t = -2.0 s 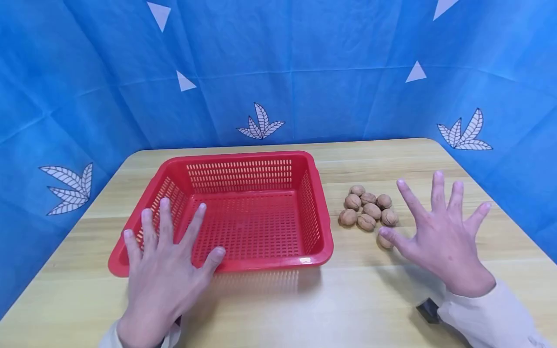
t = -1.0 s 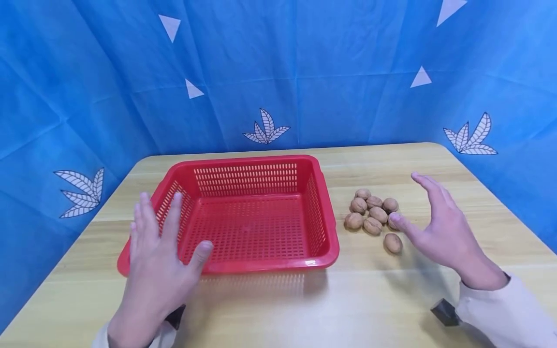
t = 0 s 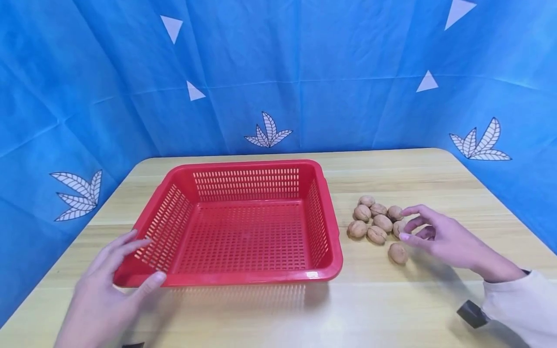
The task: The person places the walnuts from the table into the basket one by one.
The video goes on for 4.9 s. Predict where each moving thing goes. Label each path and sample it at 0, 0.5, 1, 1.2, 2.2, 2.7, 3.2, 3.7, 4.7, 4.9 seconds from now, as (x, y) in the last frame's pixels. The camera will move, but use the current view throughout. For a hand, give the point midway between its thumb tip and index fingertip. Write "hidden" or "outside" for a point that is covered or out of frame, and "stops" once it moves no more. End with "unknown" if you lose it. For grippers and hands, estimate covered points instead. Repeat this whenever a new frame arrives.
light brown walnut: (398, 253) (398, 253) (400, 252) (401, 251) (381, 211) (366, 192) (350, 184) (334, 174) (291, 173) (284, 175)
left hand: (153, 254) (161, 257) (167, 267) (166, 264) stops
right hand: (398, 226) (394, 249) (393, 254) (393, 251) (374, 213) (359, 192) (343, 182) (326, 174) (283, 172) (276, 174)

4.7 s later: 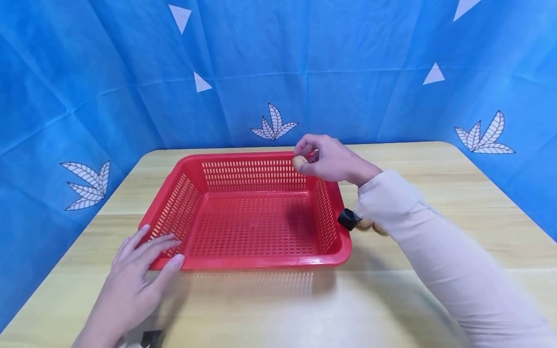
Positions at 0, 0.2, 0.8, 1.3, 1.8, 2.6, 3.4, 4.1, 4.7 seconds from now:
light brown walnut: (299, 163) (292, 166) (282, 179) (286, 200) (294, 214) stops
right hand: (291, 163) (284, 165) (274, 181) (279, 206) (287, 222) (282, 219) (278, 196) (310, 179) (349, 182)

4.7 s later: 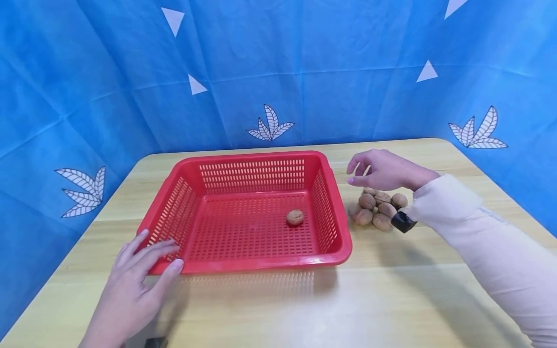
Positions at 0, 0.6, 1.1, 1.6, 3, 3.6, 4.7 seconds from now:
light brown walnut: (399, 201) (399, 201) (399, 201) (400, 199) (367, 169) (350, 163) (321, 164)
right hand: (347, 180) (379, 190) (388, 196) (388, 197) (356, 167) (340, 161) (309, 161)

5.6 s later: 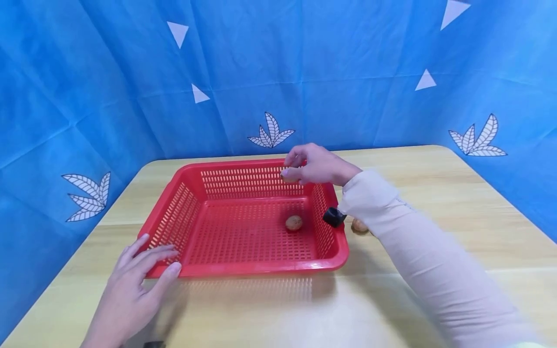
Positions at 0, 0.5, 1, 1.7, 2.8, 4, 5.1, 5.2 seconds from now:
light brown walnut: (291, 175) (272, 180) (270, 192) (279, 208) (279, 224) stops
right hand: (281, 171) (262, 179) (261, 192) (270, 209) (266, 211) (292, 176) (369, 181) (371, 187)

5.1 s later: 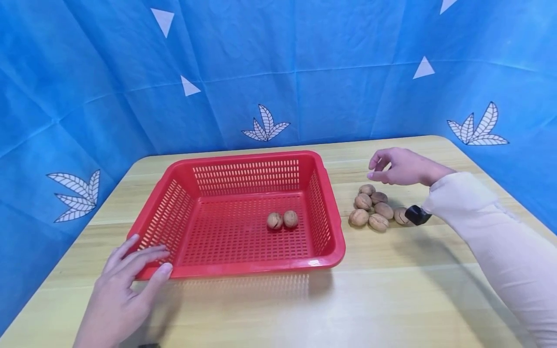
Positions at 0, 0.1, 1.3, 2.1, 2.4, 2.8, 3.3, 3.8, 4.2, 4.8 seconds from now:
light brown walnut: (379, 198) (379, 198) (378, 196) (377, 181) (372, 176) (370, 169) (360, 164) (350, 155) (342, 153) (325, 151)
right hand: (367, 174) (369, 180) (370, 193) (369, 178) (364, 173) (362, 168) (352, 163) (342, 154) (333, 152) (314, 152)

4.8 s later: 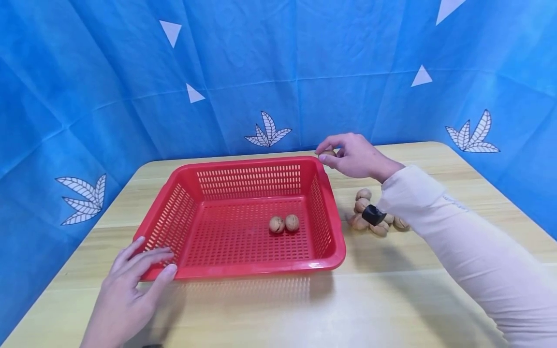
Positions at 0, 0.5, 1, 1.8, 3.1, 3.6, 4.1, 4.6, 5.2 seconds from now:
light brown walnut: (326, 157) (314, 159) (304, 164) (288, 169) (278, 197) (282, 208) (283, 212) stops
right hand: (315, 157) (301, 161) (291, 165) (275, 168) (268, 203) (271, 214) (272, 217) (268, 201) (282, 178)

